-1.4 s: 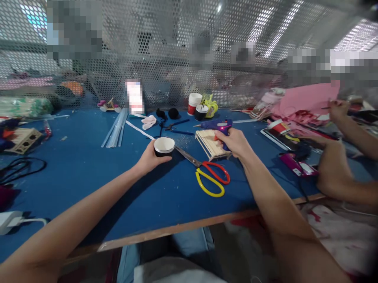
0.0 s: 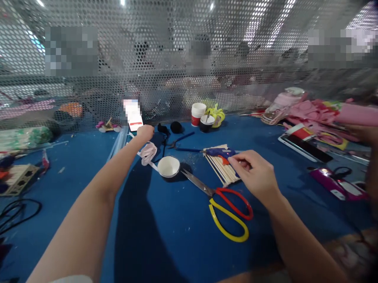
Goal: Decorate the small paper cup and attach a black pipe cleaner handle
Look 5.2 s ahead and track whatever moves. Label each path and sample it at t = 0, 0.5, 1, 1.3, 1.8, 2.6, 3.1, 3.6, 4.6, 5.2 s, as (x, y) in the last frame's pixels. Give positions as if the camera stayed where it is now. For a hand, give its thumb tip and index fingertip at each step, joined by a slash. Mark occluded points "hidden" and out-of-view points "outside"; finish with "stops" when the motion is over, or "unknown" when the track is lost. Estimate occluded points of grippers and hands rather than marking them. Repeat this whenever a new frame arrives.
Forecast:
thin silver wire: hidden hidden hidden hidden (191, 181) (189, 227) (188, 260) (191, 262) (186, 275) (188, 269)
left hand: (152, 133)/(152, 133) (154, 135)/(154, 133) (102, 137)/(101, 136) (55, 131)/(62, 119) (155, 189)/(153, 188) (101, 176)/(111, 174) (178, 223)/(176, 216) (182, 226)/(177, 216) (179, 226)/(174, 219) (180, 226)/(174, 220)
right hand: (232, 160)/(232, 161) (231, 161)/(230, 163) (232, 164)/(230, 165) (228, 166)/(222, 157) (245, 185)/(236, 175) (242, 162)/(226, 159) (184, 222)/(181, 208) (179, 233)/(185, 219) (174, 238)/(179, 228) (174, 237)/(176, 227)

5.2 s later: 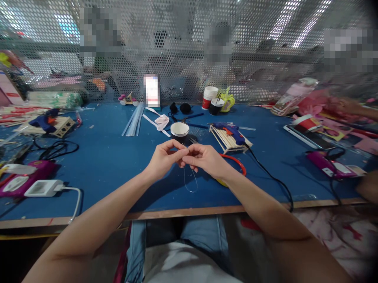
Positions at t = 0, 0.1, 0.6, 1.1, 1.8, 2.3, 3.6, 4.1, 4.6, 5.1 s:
thin silver wire: (191, 179) (191, 179) (191, 185) (192, 180) (192, 169) (188, 159) (179, 151) (177, 149) stops
left hand: (188, 151)/(184, 152) (188, 151)/(184, 152) (188, 152)/(186, 152) (187, 151)/(186, 150) (180, 143)/(176, 143) (177, 139)/(173, 140) (168, 132)/(164, 133) (165, 130)/(161, 131) (162, 127)/(158, 130) (160, 127)/(157, 129)

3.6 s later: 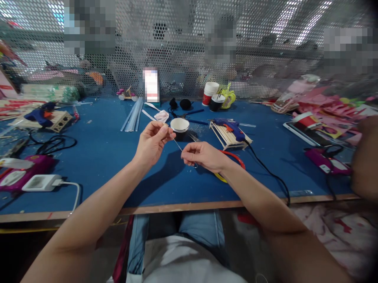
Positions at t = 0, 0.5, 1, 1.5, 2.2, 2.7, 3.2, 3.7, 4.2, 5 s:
blue-handled pliers: (191, 116) (191, 116) (191, 116) (191, 116) (191, 116) (191, 116) (188, 93) (184, 63) (193, 113) (196, 133)
left hand: (168, 127)/(164, 128) (165, 124)/(161, 126) (162, 122)/(158, 125) (160, 122)/(157, 124) (178, 152)/(181, 152) (166, 131)/(169, 130) (162, 129)/(166, 128) (157, 124)/(161, 124) (184, 144)/(183, 147) (179, 138)/(185, 143)
right hand: (182, 156)/(184, 158) (182, 157)/(183, 158) (182, 156)/(183, 157) (183, 153)/(182, 154) (192, 154)/(188, 153) (192, 110)/(191, 109) (179, 117)/(181, 114) (202, 72)/(202, 68) (203, 126)/(205, 129) (189, 146)/(190, 136)

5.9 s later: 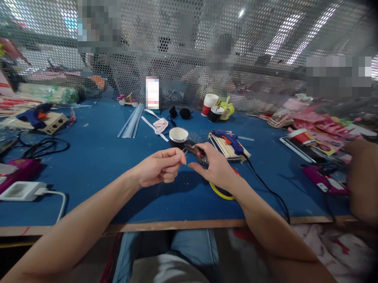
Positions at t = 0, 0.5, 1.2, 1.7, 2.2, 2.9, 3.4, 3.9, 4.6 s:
thin silver wire: (167, 175) (182, 161) hidden hidden hidden hidden hidden hidden hidden
right hand: (189, 164)/(193, 149) (189, 167)/(191, 149) (189, 171)/(189, 150) (191, 165)/(191, 152) (189, 167)/(192, 149) (191, 165)/(194, 150) (192, 163)/(194, 154) (189, 167)/(194, 153) (189, 166)/(193, 159)

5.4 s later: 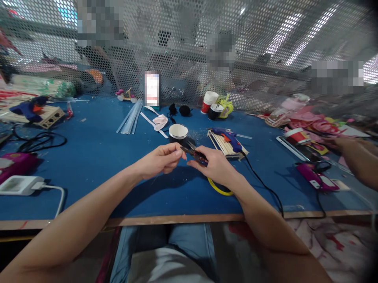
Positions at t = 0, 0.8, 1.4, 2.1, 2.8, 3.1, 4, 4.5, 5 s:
thin silver wire: (168, 174) hidden hidden (162, 174) (161, 180) (168, 181) (159, 179) (160, 172) (162, 180)
blue-handled pliers: (196, 156) (196, 153) (195, 153) (196, 152) (195, 153) (194, 153) (193, 153) (198, 149) (193, 149)
left hand: (183, 151)/(182, 159) (182, 150)/(184, 157) (183, 149)/(183, 155) (180, 153)/(181, 154) (180, 154)/(182, 150) (180, 155)/(183, 150) (182, 149)/(178, 153) (179, 148)/(180, 142) (185, 145)/(183, 155)
right hand: (188, 163)/(193, 158) (187, 165)/(191, 153) (187, 163)/(189, 154) (190, 162)/(193, 159) (187, 162)/(190, 162) (185, 163)/(190, 163) (187, 159)/(190, 157) (190, 155)/(194, 158) (190, 155)/(192, 152)

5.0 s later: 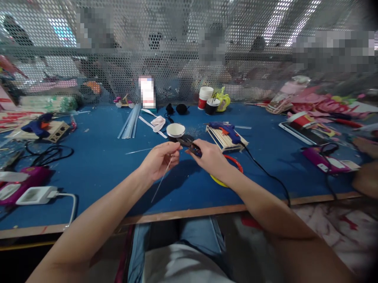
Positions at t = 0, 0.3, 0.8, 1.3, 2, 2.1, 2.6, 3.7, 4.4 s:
thin silver wire: (162, 178) (169, 169) (142, 152) (167, 174) (170, 175) (170, 179) (165, 176) (159, 174) (182, 142)
left hand: (181, 143)/(180, 152) (179, 147)/(181, 146) (181, 144)/(180, 144) (180, 144)/(177, 146) (178, 146)/(179, 146) (179, 145)/(180, 141) (182, 142)/(178, 147) (181, 141)/(176, 146) (179, 145)/(180, 146)

